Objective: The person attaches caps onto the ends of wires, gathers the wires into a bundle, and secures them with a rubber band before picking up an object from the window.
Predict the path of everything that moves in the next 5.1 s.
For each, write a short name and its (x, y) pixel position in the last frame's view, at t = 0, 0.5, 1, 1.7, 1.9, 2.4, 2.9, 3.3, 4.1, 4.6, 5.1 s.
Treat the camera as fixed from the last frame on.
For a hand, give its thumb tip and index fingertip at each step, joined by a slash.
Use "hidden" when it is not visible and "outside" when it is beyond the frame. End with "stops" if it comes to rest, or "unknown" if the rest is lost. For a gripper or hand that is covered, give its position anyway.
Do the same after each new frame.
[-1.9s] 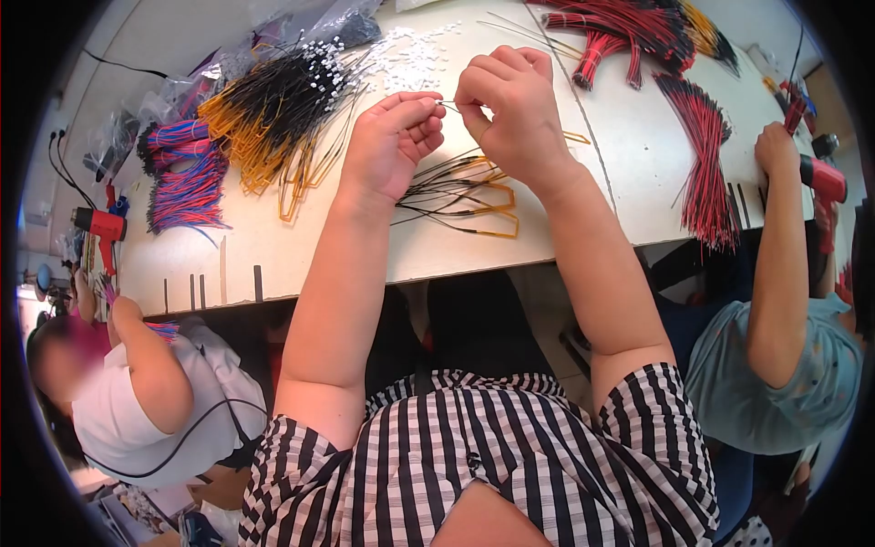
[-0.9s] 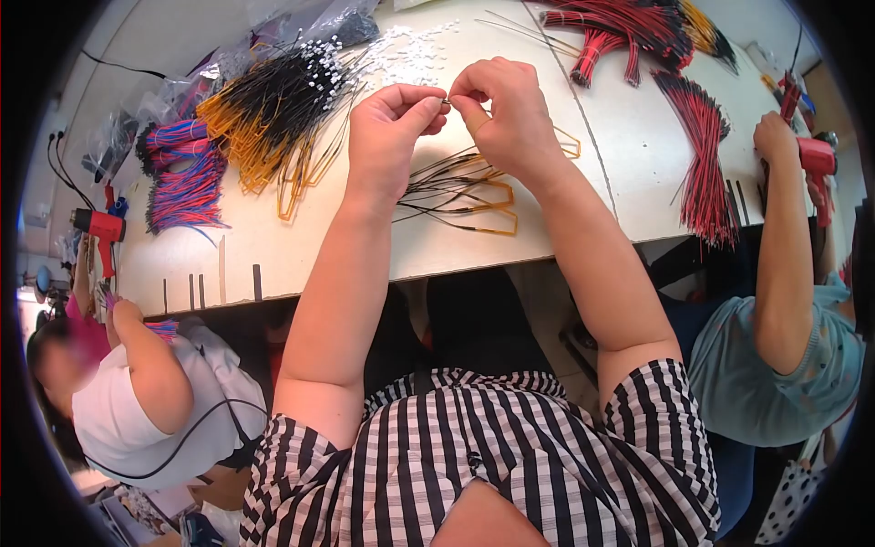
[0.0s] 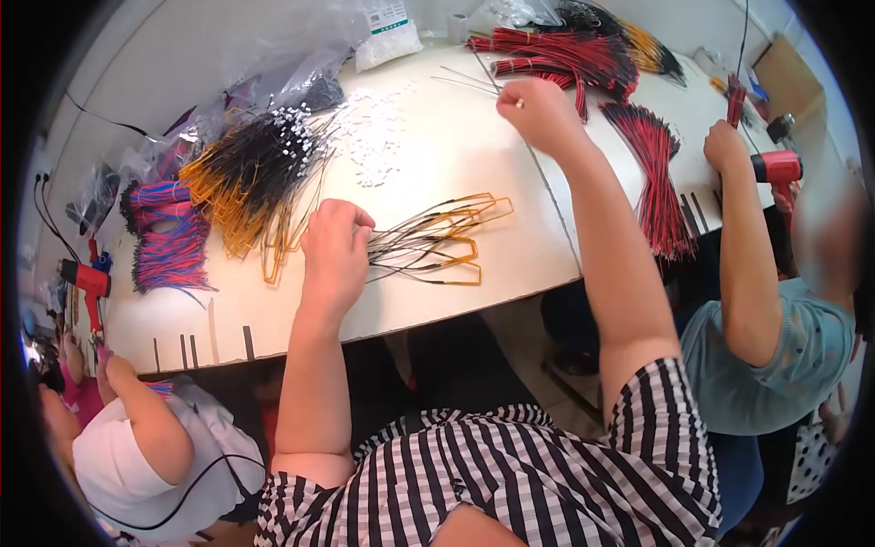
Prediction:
single black wire with yellow loop: (479, 86) (467, 115) (475, 157) (457, 146) (443, 155) (447, 156) (446, 153) (450, 158) (449, 167) stops
small white connector cap: hidden hidden hidden (383, 158) (384, 159) (388, 161) (395, 160) (396, 163) (391, 165) (397, 169) (400, 167)
left hand: (364, 230)/(366, 223) (351, 220)/(355, 211) (393, 163)/(396, 165) (370, 157)/(386, 151) (375, 159)/(384, 154) (381, 159)/(384, 152) (390, 164)/(384, 151) (389, 164)/(386, 152) (389, 167)/(385, 155) (391, 168)/(390, 157) (397, 167)/(393, 160)
right hand: (502, 111)/(506, 107) (477, 113)/(477, 112) (470, 141)/(468, 139) (439, 153)/(438, 151) (414, 155)/(417, 153) (421, 158)/(422, 155) (417, 158)/(420, 159) (421, 156)/(421, 160) (416, 162)/(419, 163) (414, 166)/(420, 167) (412, 162)/(419, 154)

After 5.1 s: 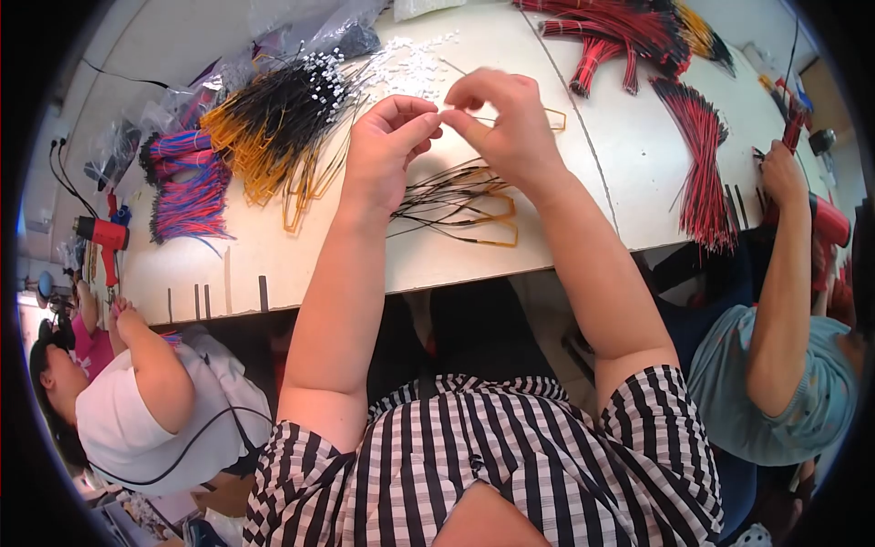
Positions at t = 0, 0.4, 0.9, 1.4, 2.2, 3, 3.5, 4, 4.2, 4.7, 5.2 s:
small bunch of black and yellow wires: (458, 202) (458, 202) (458, 202) (458, 202) (458, 202) (458, 202) (458, 202) (458, 202) (441, 201) (449, 202) (402, 175)
single black wire with yellow loop: (494, 118) (492, 121) (500, 124) (511, 127) (503, 119) (503, 121) (501, 123) (465, 156) hidden hidden hidden
small white connector cap: (439, 115) (440, 117) (439, 114) (444, 116) (442, 116) (445, 120) (440, 114) (386, 145) hidden hidden hidden
left hand: (436, 115)/(432, 107) (435, 116)/(434, 109) (432, 113)/(432, 105) (435, 115)/(437, 108) (432, 113)/(435, 108) (440, 117)/(442, 109) (433, 111)/(434, 105) (379, 144)/(382, 139) (376, 201)/(370, 164) (362, 218)/(347, 195) (404, 149)/(429, 145)
right hand: (454, 109)/(461, 101) (468, 94)/(467, 88) (455, 111)/(461, 111) (463, 111)/(467, 110) (466, 115)/(470, 113) (462, 118)/(469, 116) (461, 114)/(466, 114) (487, 148)/(491, 143) (455, 225)/(455, 165) (463, 211)/(473, 199) (402, 206)/(403, 179)

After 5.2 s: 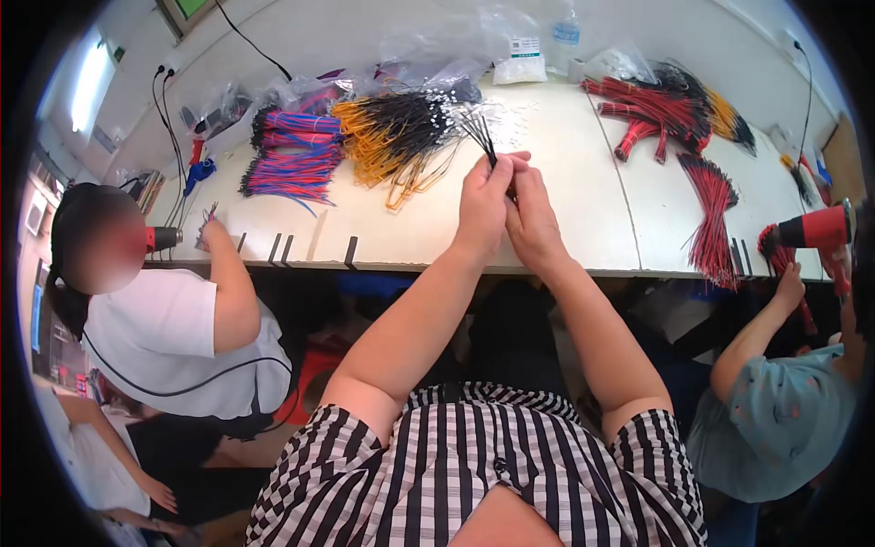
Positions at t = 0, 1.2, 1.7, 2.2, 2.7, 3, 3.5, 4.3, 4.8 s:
large bundle of black and yellow wires with white caps: (396, 131) (396, 131) (402, 132) (410, 140) (403, 152) (402, 149) (397, 121) (384, 110) (379, 92)
small bunch of black and yellow wires: (500, 175) (439, 184) (427, 170) (423, 163) hidden hidden hidden hidden hidden
left hand: (507, 157)/(521, 161) (404, 94)/(411, 72) (431, 111)/(418, 103) (448, 129)/(444, 120) (437, 150)/(421, 117) (431, 147)/(424, 119) (416, 106)/(415, 100) (407, 90)/(408, 81) (395, 72)/(390, 64)
right hand: (497, 195)/(501, 178) (439, 159)/(434, 161) (423, 150)/(417, 145) (421, 147)/(423, 140) (448, 147)/(444, 139) (474, 149)/(466, 137) (463, 154)/(456, 144) (375, 123)/(392, 100) (458, 119)/(455, 121)

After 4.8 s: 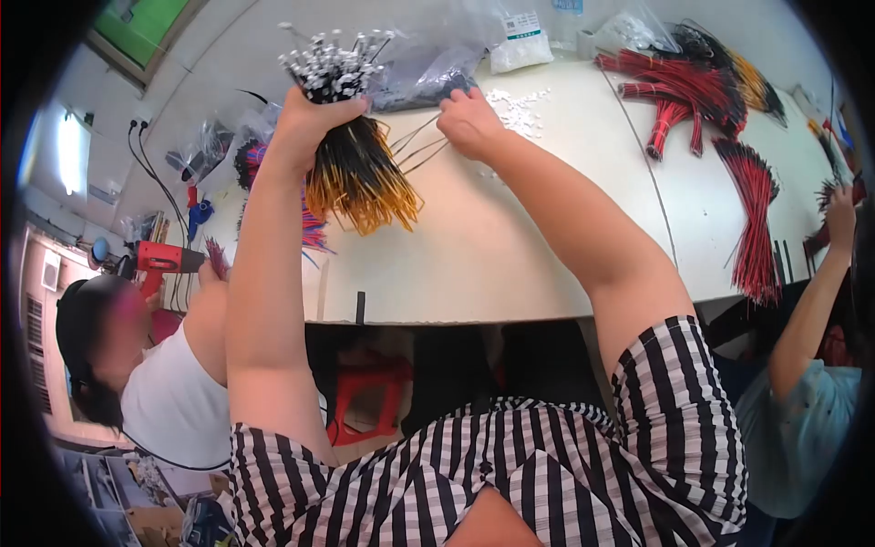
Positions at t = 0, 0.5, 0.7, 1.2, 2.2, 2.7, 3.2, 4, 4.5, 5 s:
large bundle of black and yellow wires with white caps: (346, 137) (316, 149) (324, 151) (334, 175) (330, 234) (455, 256) (596, 294) (602, 296) (594, 299) (573, 278)
few capped black and yellow wires: (420, 144) (407, 133) (410, 135) (401, 127) (441, 117) (473, 137) hidden hidden hidden hidden
left hand: (362, 100)/(355, 89) (322, 124)/(319, 112) (322, 129)/(321, 117) (338, 160)/(335, 143) (348, 163)/(345, 143) (437, 101)/(442, 74) (526, 132)/(512, 101) (585, 215)/(572, 161) (589, 191)/(569, 145) (545, 203)/(548, 148)
right hand: (456, 128)/(454, 130) (448, 120)/(448, 126) (455, 119)/(453, 124) (435, 115)/(430, 115) (477, 134)/(472, 142) (446, 79)/(448, 79) (518, 223)/(585, 66) (532, 261)/(557, 166) (529, 251)/(548, 150) (553, 221)/(553, 159)

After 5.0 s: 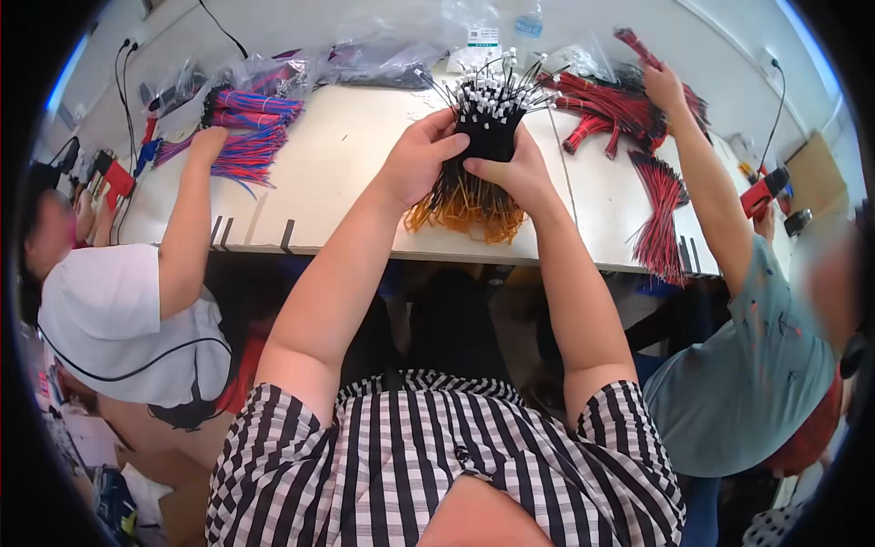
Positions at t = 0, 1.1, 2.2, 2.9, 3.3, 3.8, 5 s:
large bundle of black and yellow wires with white caps: (479, 153) (495, 156) (498, 154) (501, 150) (500, 154) (499, 150) (426, 135)
single black wire with yellow loop: hidden hidden (434, 149) (428, 126) (403, 140) (379, 97) hidden
left hand: (466, 141)/(476, 109) (499, 108)/(519, 106) (435, 131)/(437, 112) (450, 138)/(443, 134) (436, 142)/(438, 130) (394, 79)/(405, 87) (453, 100)/(445, 83)
right hand: (470, 162)/(478, 119) (482, 146)/(482, 115) (489, 148)/(489, 123) (486, 149)/(487, 118) (489, 145)/(492, 114) (486, 148)/(489, 116) (578, 26)/(549, 13)

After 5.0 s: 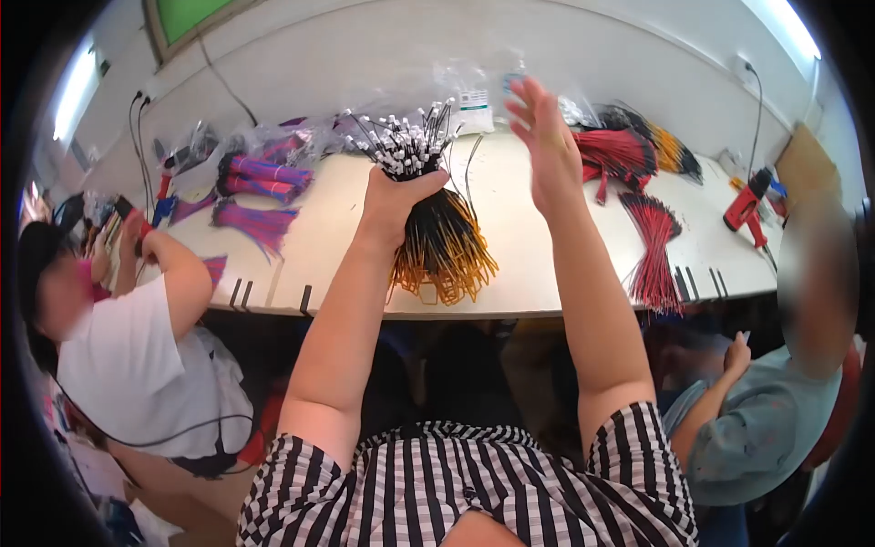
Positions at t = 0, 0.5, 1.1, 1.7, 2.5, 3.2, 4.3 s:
large bundle of black and yellow wires with white caps: (427, 208) (414, 214) (423, 426) (426, 417) (402, 409) (428, 424) (419, 420)
thin rubber band: hidden hidden hidden (554, 260) (426, 385) (467, 409) hidden
left hand: (447, 174)/(439, 158) (436, 176)/(430, 154) (456, 410)/(460, 369) (449, 398)/(445, 367) (406, 380)/(404, 356) (449, 399)/(440, 369) (433, 407)/(429, 381)
right hand: (549, 93)/(525, 80) (442, 205)/(439, 186) (434, 359)/(411, 329) (539, 288)/(512, 273) (444, 388)/(438, 380) (434, 406)/(429, 399) (412, 427)/(415, 397)

